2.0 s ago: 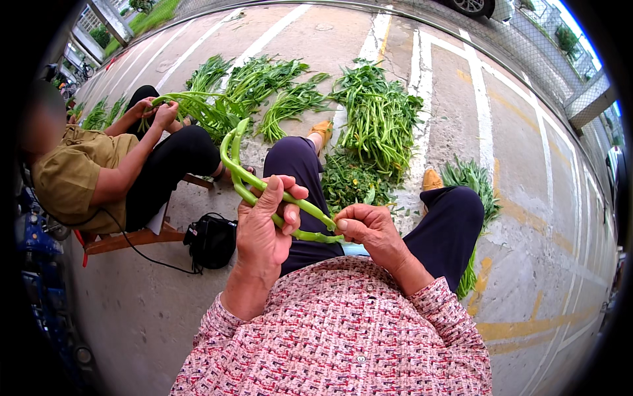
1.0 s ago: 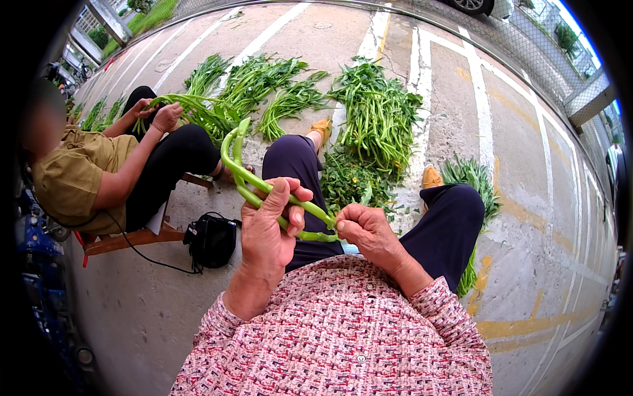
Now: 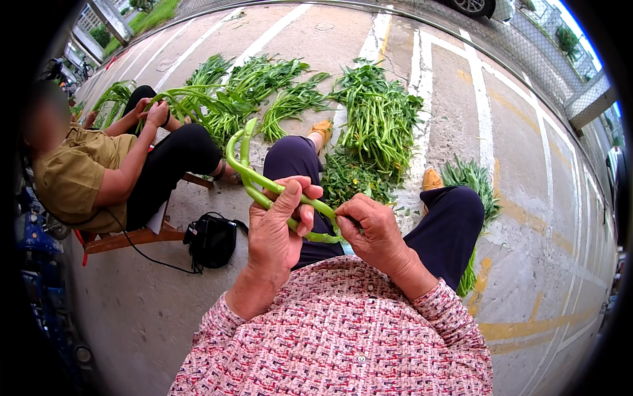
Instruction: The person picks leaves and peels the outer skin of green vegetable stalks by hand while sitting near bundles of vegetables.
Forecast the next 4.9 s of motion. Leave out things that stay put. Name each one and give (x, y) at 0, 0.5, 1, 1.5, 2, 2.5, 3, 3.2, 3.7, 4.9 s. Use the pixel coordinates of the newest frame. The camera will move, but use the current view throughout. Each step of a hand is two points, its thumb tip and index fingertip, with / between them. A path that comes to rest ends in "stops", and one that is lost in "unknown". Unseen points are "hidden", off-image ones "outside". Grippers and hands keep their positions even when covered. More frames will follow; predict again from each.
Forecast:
pair of green vegetable stalks: (271, 187) (271, 194) (270, 195) (266, 179) (263, 180) (256, 178) (255, 170) (255, 169) (252, 164) (242, 187)
left hand: (293, 183)/(304, 181) (303, 191)/(313, 185) (286, 187)/(296, 184) (210, 170)/(228, 167) (201, 179)/(215, 175) (207, 180)/(221, 175) (213, 180)/(218, 171) (197, 177)/(207, 169) (172, 176)/(185, 170) (168, 188)/(180, 182)
right hand: (343, 219)/(344, 215) (349, 212)/(349, 209) (348, 200)/(345, 199) (375, 176)/(370, 180) (364, 206)/(357, 208) (318, 206)/(324, 201) (345, 186)/(350, 186) (335, 185)/(342, 185) (318, 166)/(323, 164) (341, 196)/(335, 178)

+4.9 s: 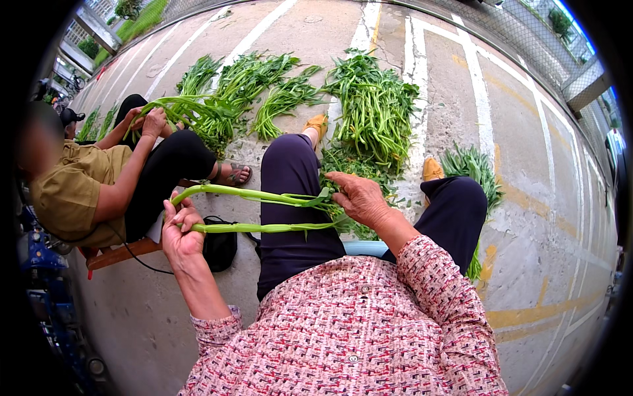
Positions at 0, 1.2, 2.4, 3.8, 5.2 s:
pair of green vegetable stalks: (235, 192) (235, 196) (256, 191) stops
left hand: (162, 200)/(173, 192) (169, 194)/(182, 186) (180, 179)/(193, 171) (181, 172)/(198, 167) (183, 174)/(199, 168)
right hand: (338, 194)/(331, 176) (368, 228)/(365, 233) (376, 226)/(367, 227) (371, 232)/(358, 233) (355, 233)/(352, 230)

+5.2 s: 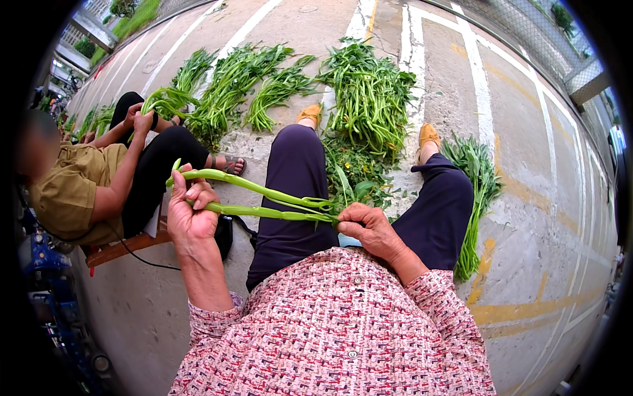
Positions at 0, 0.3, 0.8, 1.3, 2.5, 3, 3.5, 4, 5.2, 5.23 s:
pair of green vegetable stalks: (240, 183) (242, 183) (244, 185) (245, 183) (243, 182) (243, 181) (240, 177) (244, 179) (260, 187) (260, 187)
left hand: (170, 170)/(185, 164) (171, 169)/(187, 162) (178, 170)/(193, 164) (183, 168)/(197, 165) (183, 166)/(197, 160) (185, 165)/(200, 160) (187, 166)/(201, 163) (197, 168)/(208, 167) (240, 177)/(238, 180) (241, 177)/(239, 180)
right hand: (342, 226)/(339, 222) (347, 221)/(339, 224) (352, 222)/(342, 225) (355, 220)/(346, 223) (343, 239)/(334, 244) (344, 237)/(330, 235) (344, 232)/(333, 234) (350, 224)/(339, 230) (375, 208)/(365, 212) (375, 207)/(366, 211)

